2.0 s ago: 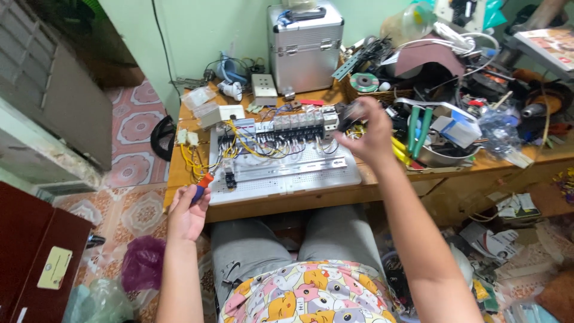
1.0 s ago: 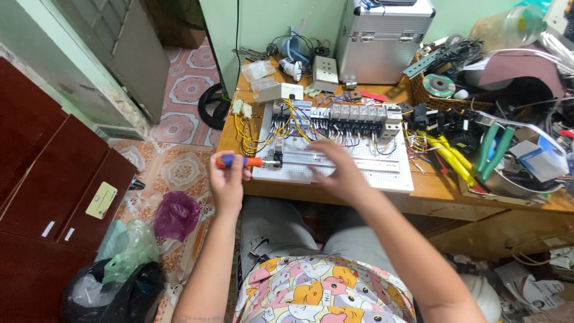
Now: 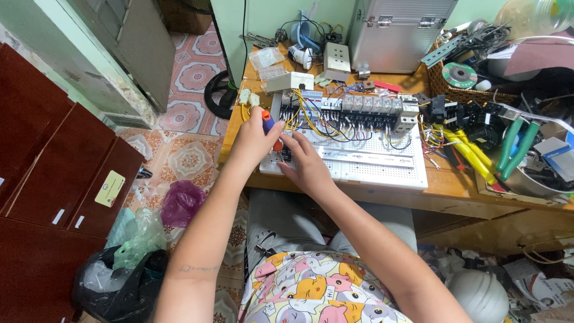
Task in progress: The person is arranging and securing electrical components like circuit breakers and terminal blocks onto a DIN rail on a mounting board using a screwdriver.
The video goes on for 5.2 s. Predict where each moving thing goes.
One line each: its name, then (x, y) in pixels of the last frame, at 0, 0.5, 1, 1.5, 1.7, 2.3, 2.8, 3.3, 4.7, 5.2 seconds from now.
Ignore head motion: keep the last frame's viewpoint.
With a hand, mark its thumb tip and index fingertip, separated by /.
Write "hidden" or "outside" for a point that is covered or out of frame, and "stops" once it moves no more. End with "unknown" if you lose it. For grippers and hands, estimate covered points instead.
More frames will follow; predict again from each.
blue and orange screwdriver handle: (271, 128) (273, 141) (285, 133) (280, 138) (281, 144) (271, 128) (244, 126) (240, 137) (256, 139) (259, 140)
metal screwdriver shaft: hidden hidden hidden hidden hidden hidden (277, 137) (253, 116) (276, 124) (280, 125)
clear relay with black socket: (286, 153) (288, 155) hidden hidden hidden (288, 150) (292, 145) (376, 148) (452, 87) (452, 87)
left hand: (281, 123)/(265, 117) (288, 143)/(274, 135) (294, 141)/(289, 130) (290, 145)/(284, 134) (293, 150)/(285, 140) (283, 125)/(273, 122) (246, 113)/(242, 117) (237, 134)/(232, 139) (248, 134)/(247, 135) (254, 136)/(250, 136)
right hand: (279, 164)/(280, 135) (281, 164)/(281, 136) (278, 165)/(284, 133) (282, 165)/(285, 131) (281, 167)/(284, 132) (280, 165)/(286, 126) (288, 160)/(291, 120) (357, 165)/(394, 141) (392, 140)/(410, 128) (379, 145)/(387, 149)

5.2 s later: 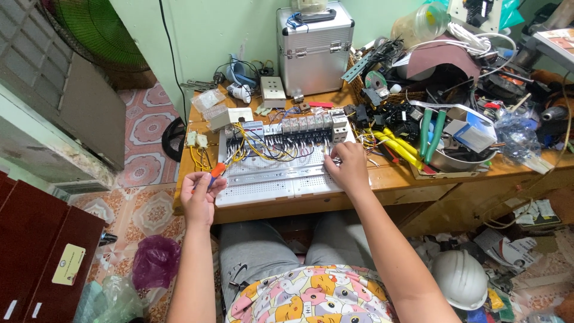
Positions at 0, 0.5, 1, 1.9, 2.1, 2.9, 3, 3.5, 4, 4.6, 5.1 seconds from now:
blue and orange screwdriver handle: (213, 177) (212, 177) (214, 178) (212, 179) (212, 177) (210, 179) (210, 179) (208, 170) (305, 131) (315, 114) (317, 116)
metal screwdriver shaft: (231, 159) (231, 159) (233, 160) (234, 161) (233, 160) (232, 161) (233, 162) (226, 147) (324, 144) hidden hidden
left hand: (207, 175)/(203, 175) (207, 175)/(203, 175) (209, 176)/(205, 176) (211, 176)/(206, 176) (210, 175)/(205, 176) (210, 179)/(203, 178) (208, 178)/(201, 176) (211, 169)/(201, 171) (312, 135)/(301, 122) (320, 112)/(314, 98) (323, 115)/(318, 101)
right hand: (326, 157)/(334, 159) (338, 151)/(348, 131) (341, 147)/(346, 130) (341, 155)/(347, 144) (340, 158)/(346, 148) (327, 144)/(343, 118) (329, 139)/(345, 119) (332, 139)/(344, 126) (334, 142)/(336, 140) (327, 149)/(328, 146) (328, 149)/(331, 150)

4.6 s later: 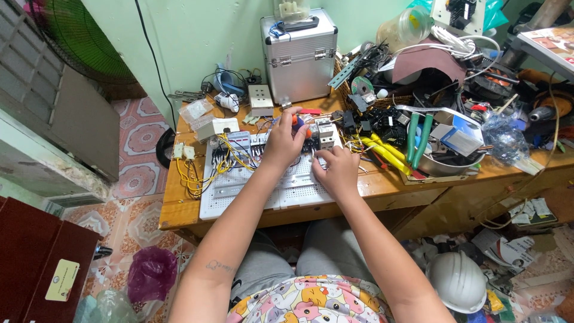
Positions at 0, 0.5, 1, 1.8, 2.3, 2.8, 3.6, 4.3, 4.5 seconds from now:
blue and orange screwdriver handle: (300, 126) (302, 127) (307, 126) hidden hidden hidden hidden (316, 123) (317, 114)
left hand: (305, 124)/(299, 109) (308, 127)/(303, 112) (316, 130)/(313, 113) (330, 115)/(324, 114) (332, 114)/(320, 115) (330, 113)/(316, 124) (324, 122)/(321, 124) (321, 133)/(313, 129) (325, 121)/(315, 114)

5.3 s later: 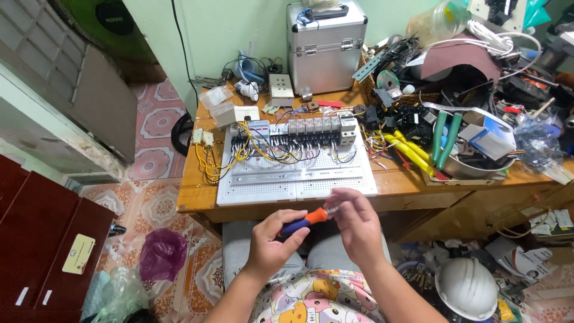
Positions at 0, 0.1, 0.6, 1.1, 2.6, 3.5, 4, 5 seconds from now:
blue and orange screwdriver handle: (302, 223) (299, 222) (303, 242) (298, 244) hidden (315, 267) (315, 271) (304, 144)
metal screwdriver shaft: (335, 209) (334, 206) (329, 230) (359, 212) hidden (335, 221) (333, 228) (334, 157)
left hand: (306, 230)/(305, 216) (304, 230)/(301, 217) (317, 241)/(315, 230) (311, 243)/(310, 237) (323, 261)/(328, 260) (318, 251)/(321, 247) (320, 251)/(323, 252) (311, 150)/(301, 132)
right hand: (343, 205)/(335, 193) (339, 211)/(332, 195) (326, 236)/(322, 227) (384, 208)/(378, 209) (342, 252)/(322, 251) (334, 220)/(329, 229) (329, 230)/(328, 242) (353, 149)/(358, 142)

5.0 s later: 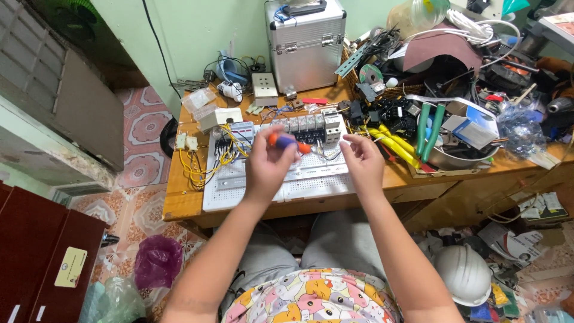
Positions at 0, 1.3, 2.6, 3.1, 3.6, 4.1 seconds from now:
blue and orange screwdriver handle: (288, 143) (324, 113) hidden (322, 105) stops
metal screwdriver shaft: (318, 154) (324, 135) hidden hidden hidden hidden
left hand: (295, 149)/(284, 131) (331, 99)/(342, 86) (333, 92)/(321, 93) (331, 98)/(324, 91) (328, 102)/(328, 94) (328, 103)/(320, 95)
right hand: (339, 145)/(343, 137) (326, 158)/(327, 156) stops

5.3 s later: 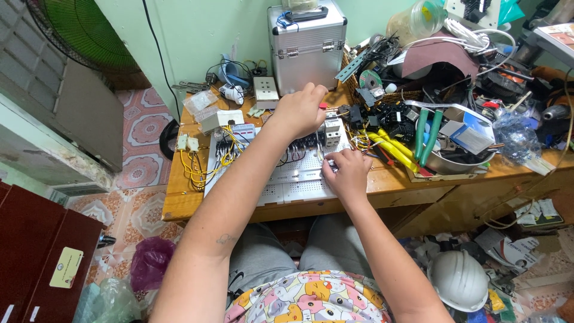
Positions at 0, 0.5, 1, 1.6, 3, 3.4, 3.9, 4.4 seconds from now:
blue and orange screwdriver handle: hidden hidden hidden hidden (243, 191) (249, 191) (251, 192) (279, 137)
metal screwdriver shaft: hidden hidden hidden hidden (276, 179) (283, 179) (282, 182) (306, 143)
left hand: (321, 110)/(321, 97) (325, 112)/(326, 99) (325, 113)/(326, 100) (328, 109)/(325, 102) (227, 185)/(234, 187) (234, 185)/(241, 186) (235, 186)/(242, 188) (277, 134)/(274, 130)
right hand: (324, 161)/(327, 160) (324, 161)/(327, 160) (324, 161)/(327, 160) (325, 162)/(327, 160) (316, 177)/(314, 176) (305, 176)/(303, 175) (317, 171)/(310, 168) (326, 167)/(327, 166)

